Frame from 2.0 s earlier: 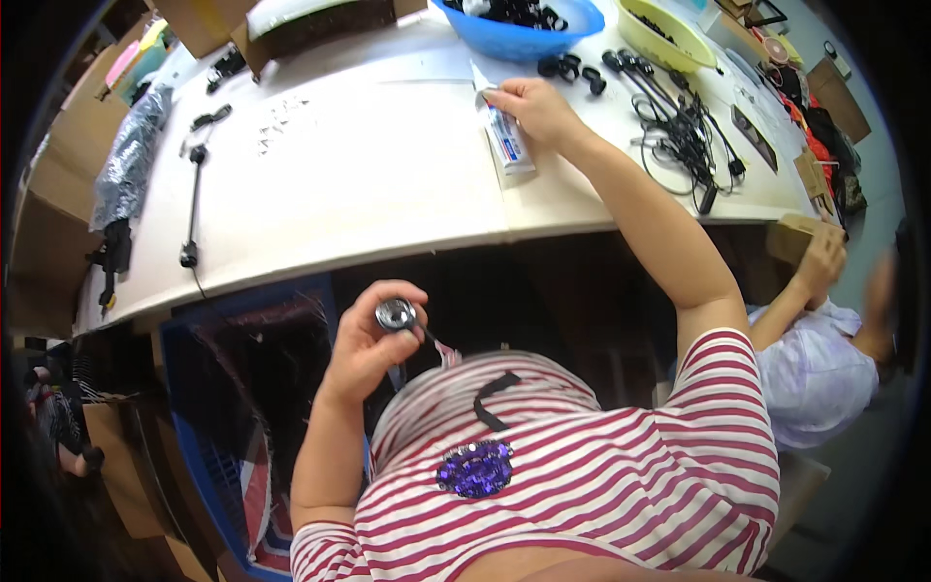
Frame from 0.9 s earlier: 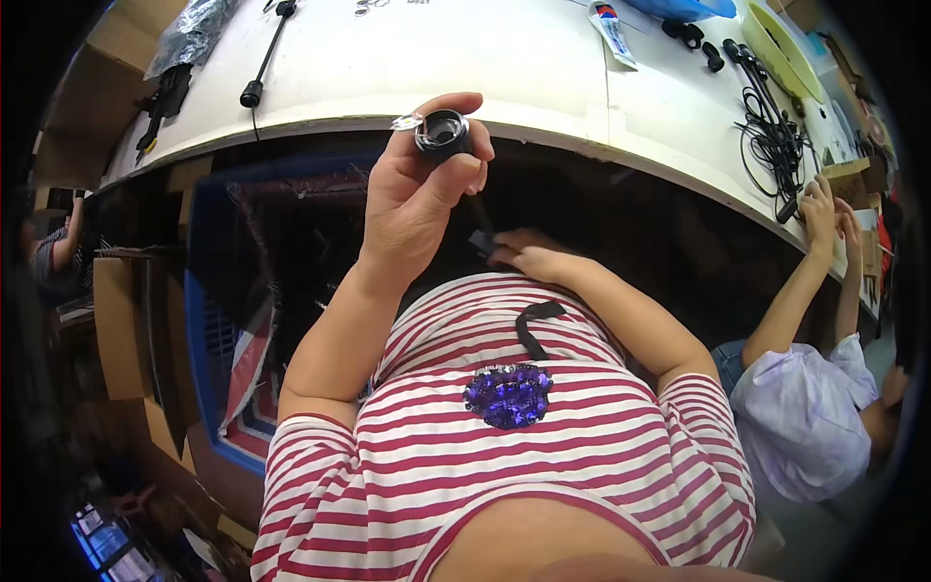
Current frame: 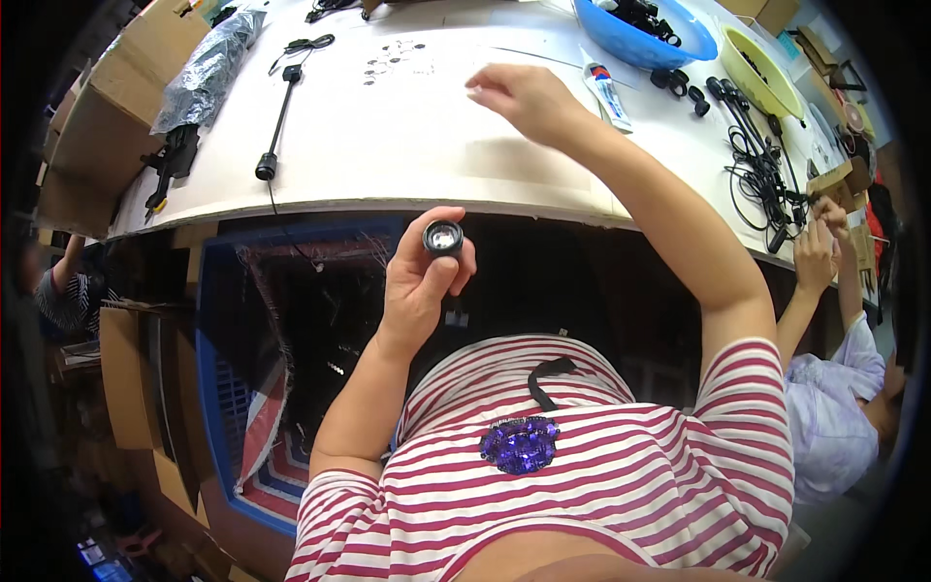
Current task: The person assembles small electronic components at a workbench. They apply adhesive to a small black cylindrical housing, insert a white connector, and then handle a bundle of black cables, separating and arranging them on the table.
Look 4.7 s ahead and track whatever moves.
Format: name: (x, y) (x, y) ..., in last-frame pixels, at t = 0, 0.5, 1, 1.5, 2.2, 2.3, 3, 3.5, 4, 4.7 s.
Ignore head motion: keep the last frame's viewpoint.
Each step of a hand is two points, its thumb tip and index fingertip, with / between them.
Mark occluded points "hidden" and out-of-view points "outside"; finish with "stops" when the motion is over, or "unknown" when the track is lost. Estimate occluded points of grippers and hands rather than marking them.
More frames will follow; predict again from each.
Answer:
black gooseneck lamp with cable: (444, 242) (414, 242) (473, 218) (504, 241) (466, 234) (461, 237) (484, 250) (500, 258) (515, 261) (517, 264)
black ring cap: hidden hidden hidden hidden (543, 136) (526, 143) (496, 239) (516, 249) (532, 251) (533, 257)
small clear lens: hidden (429, 56) (484, 211) (505, 238) (466, 229) (461, 231) hidden hidden hidden hidden
left hand: (450, 259)/(457, 210) (412, 261)/(432, 210) (482, 239)/(487, 219) (512, 266)/(523, 238) (476, 256)/(488, 230) (472, 259)/(485, 231) (492, 272)/(498, 247) (504, 278)/(508, 253) (521, 283)/(524, 259) (512, 287)/(518, 263)
right hand: (476, 99)/(476, 93) (425, 50)/(435, 45) (500, 215)/(479, 193) (585, 195)/(569, 156) (554, 146)/(550, 120) (536, 156)/(534, 129) (513, 257)/(490, 219) (529, 274)/(508, 234) (538, 285)/(518, 237) (528, 291)/(546, 250)

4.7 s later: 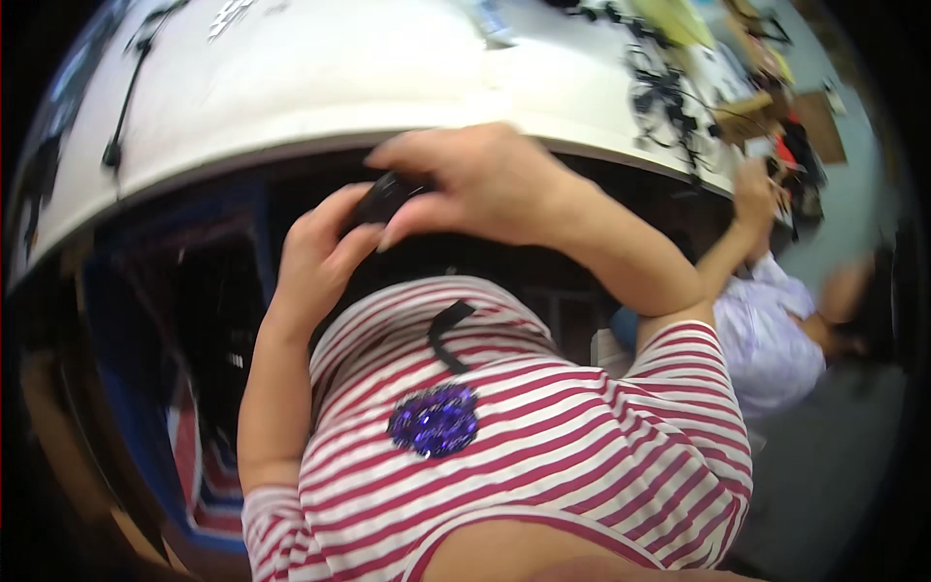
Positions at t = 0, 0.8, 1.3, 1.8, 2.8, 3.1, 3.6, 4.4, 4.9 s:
black gooseneck lamp with cable: (381, 201) (403, 208) (413, 207) (420, 204) (682, 131) (699, 54) (654, 23) (641, 29) hidden
black gooseneck lamp with cable: (128, 95) (128, 95) (128, 95) (128, 95) (128, 95) (128, 95) (128, 95) (126, 89) (101, 88)
black ring cap: (400, 189) (419, 197) (432, 199) (431, 195) hidden hidden hidden hidden hidden
left hand: (380, 230)/(384, 201) (407, 234)/(400, 201) (425, 235)/(411, 200) (429, 234)/(412, 199) (312, 155)/(345, 118) (310, 169)/(335, 132) (340, 179)/(354, 149) (136, 130)/(122, 118) (76, 151)/(94, 146)
right hand: (398, 231)/(414, 179) (429, 234)/(434, 183) (436, 219)/(448, 185) (439, 193)/(459, 199) unknown

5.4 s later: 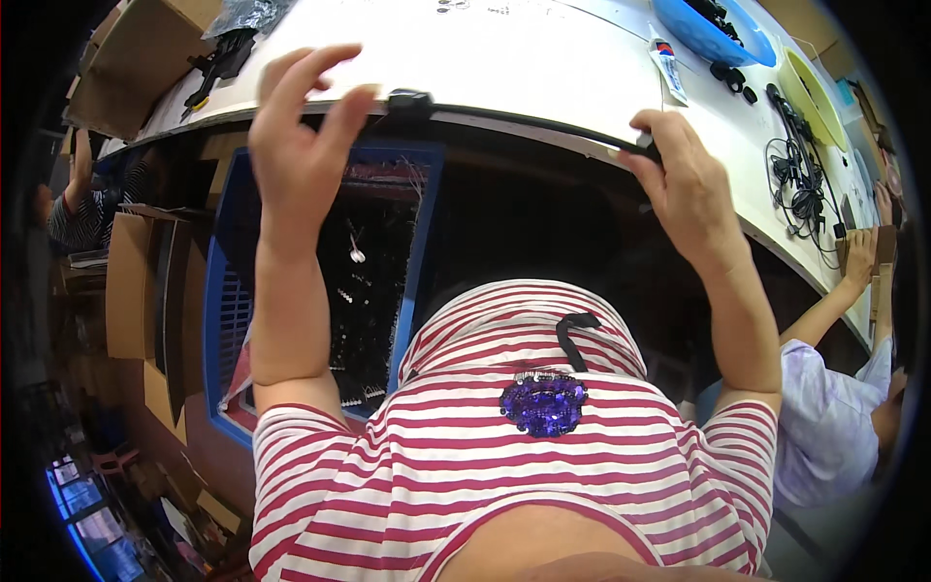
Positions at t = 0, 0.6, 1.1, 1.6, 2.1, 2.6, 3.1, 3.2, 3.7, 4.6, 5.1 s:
black gooseneck lamp with cable: (524, 121) (442, 169) (414, 149) (556, 218) (560, 226) (581, 239) (599, 253) (601, 257) (591, 262) (604, 261) (574, 216)
left hand: (375, 99)/(373, 89) (341, 136)/(372, 96) (414, 132)/(417, 97) (573, 234)/(577, 215) (559, 242)/(548, 190) (525, 181)/(528, 176) (553, 193)/(549, 194) (556, 197)/(552, 198) (553, 195)/(550, 193) (562, 199)/(563, 198) (542, 181)/(550, 179)
right hand: (625, 158)/(641, 126) (541, 233)/(541, 222) (543, 231)/(540, 218) (557, 211)/(554, 199) (545, 184)/(543, 191) (561, 190)/(557, 199) (577, 210)/(575, 218) (581, 209)/(577, 214) (579, 224)/(579, 225) (591, 212)/(584, 217) (581, 208)/(582, 192)

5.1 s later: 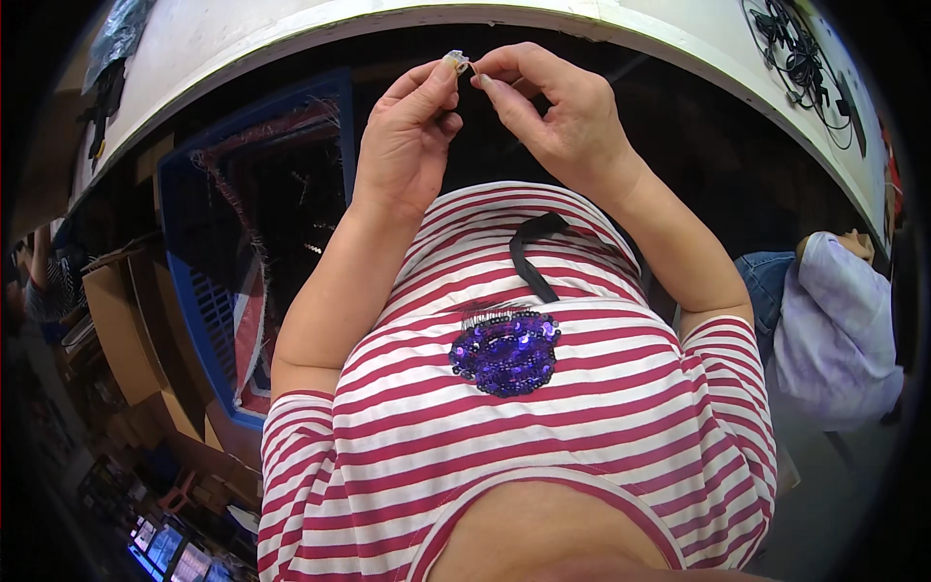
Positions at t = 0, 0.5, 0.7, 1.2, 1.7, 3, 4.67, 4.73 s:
white glue tube: hidden hidden hidden hidden hidden outside (498, 174) (499, 174)
black gooseneck lamp with cable: (495, 102) (506, 115) (544, 134) (540, 122) (517, 115) (404, 96) (421, 124) (422, 125)
left hand: (436, 72)/(448, 66) (452, 88)/(462, 79) (467, 106)/(464, 103) (447, 71)/(451, 84) (433, 83)/(437, 98) (438, 90)/(435, 93) (481, 135)/(475, 117) (483, 136)/(477, 119)
right hand: (492, 90)/(488, 69) (498, 99)/(489, 89) (499, 108)/(493, 102) (494, 100)/(489, 88) (470, 101)/(465, 87) outside (470, 123)/(500, 128) (471, 125)/(503, 129)

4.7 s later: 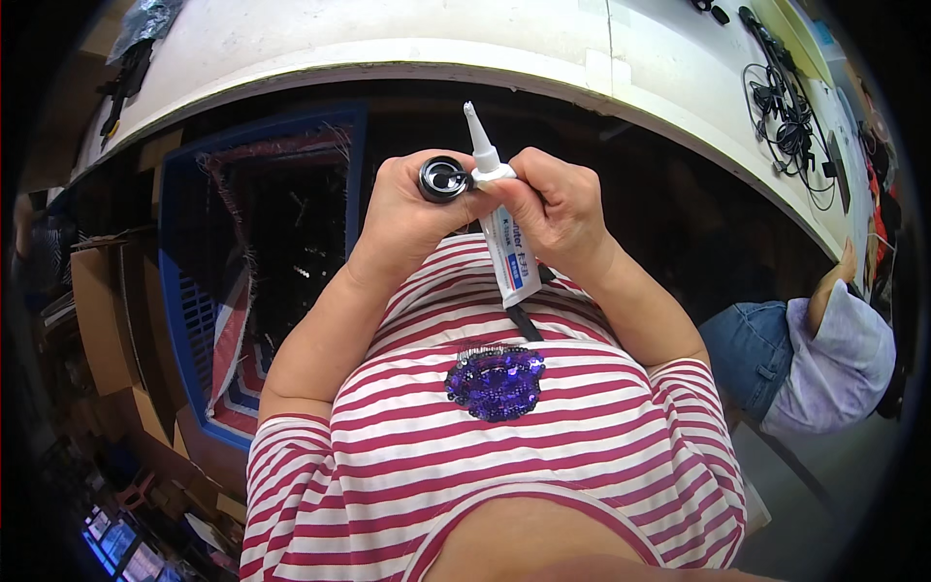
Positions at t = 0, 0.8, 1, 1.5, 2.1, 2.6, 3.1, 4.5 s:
white glue tube: (505, 233) (494, 240) (502, 211) (539, 126) (542, 165) (524, 190) (511, 198) (598, 244)
black gooseneck lamp with cable: (442, 179) (436, 181) (436, 154) (447, 168) (467, 192) (445, 153) (448, 158) (440, 186)
left hand: (496, 198)/(492, 180) (488, 201)/(484, 185) (491, 173)/(487, 149) (508, 191)/(501, 172) (514, 216)/(504, 204) (507, 172)/(503, 144) (506, 174)/(500, 153) (481, 208)/(472, 189)
right hand: (488, 186)/(514, 192) (480, 184)/(511, 197) (496, 147)/(521, 160) (514, 182)/(510, 135) (532, 156)/(522, 142) (519, 150)/(517, 160) (502, 164)/(525, 174) (553, 171)/(572, 242)

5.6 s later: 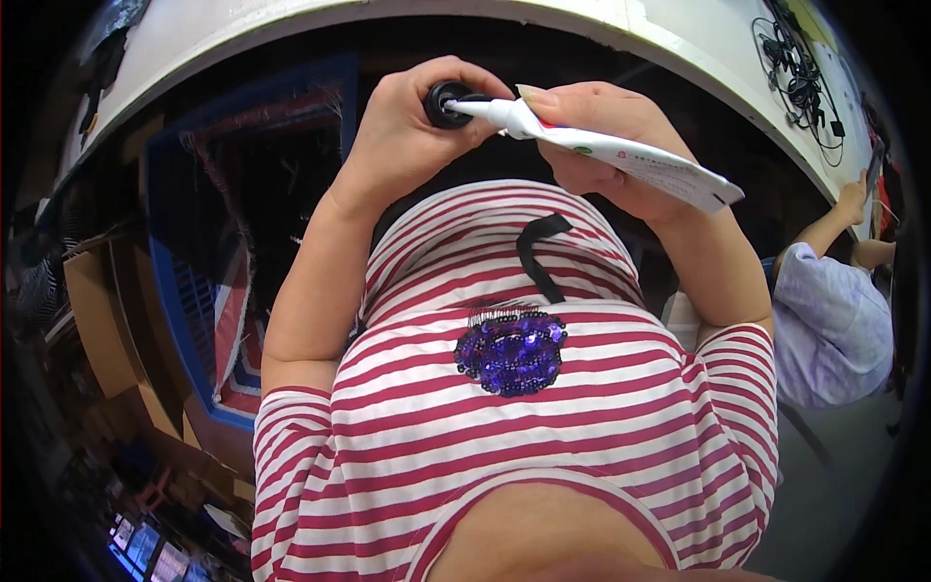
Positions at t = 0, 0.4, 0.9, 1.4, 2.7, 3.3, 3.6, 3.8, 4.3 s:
white glue tube: (611, 151) (614, 16) outside stops
black gooseneck lamp with cable: (448, 105) (467, 56) (448, 59) (416, 39) (319, 47) (339, 70) (390, 61) (382, 49) (390, 37)
left hand: (496, 131)/(503, 103) (491, 77)/(500, 55) (476, 86)/(474, 18) (456, 34)/outside (337, 68)/(333, 3) (363, 93)/(353, 29) (406, 82)/(403, 17) (385, 81)/(408, 28) (388, 59)/(419, 24)
right hand: (532, 93)/(530, 146) outside outside (459, 156)/(455, 152) outside outside outside outside outside

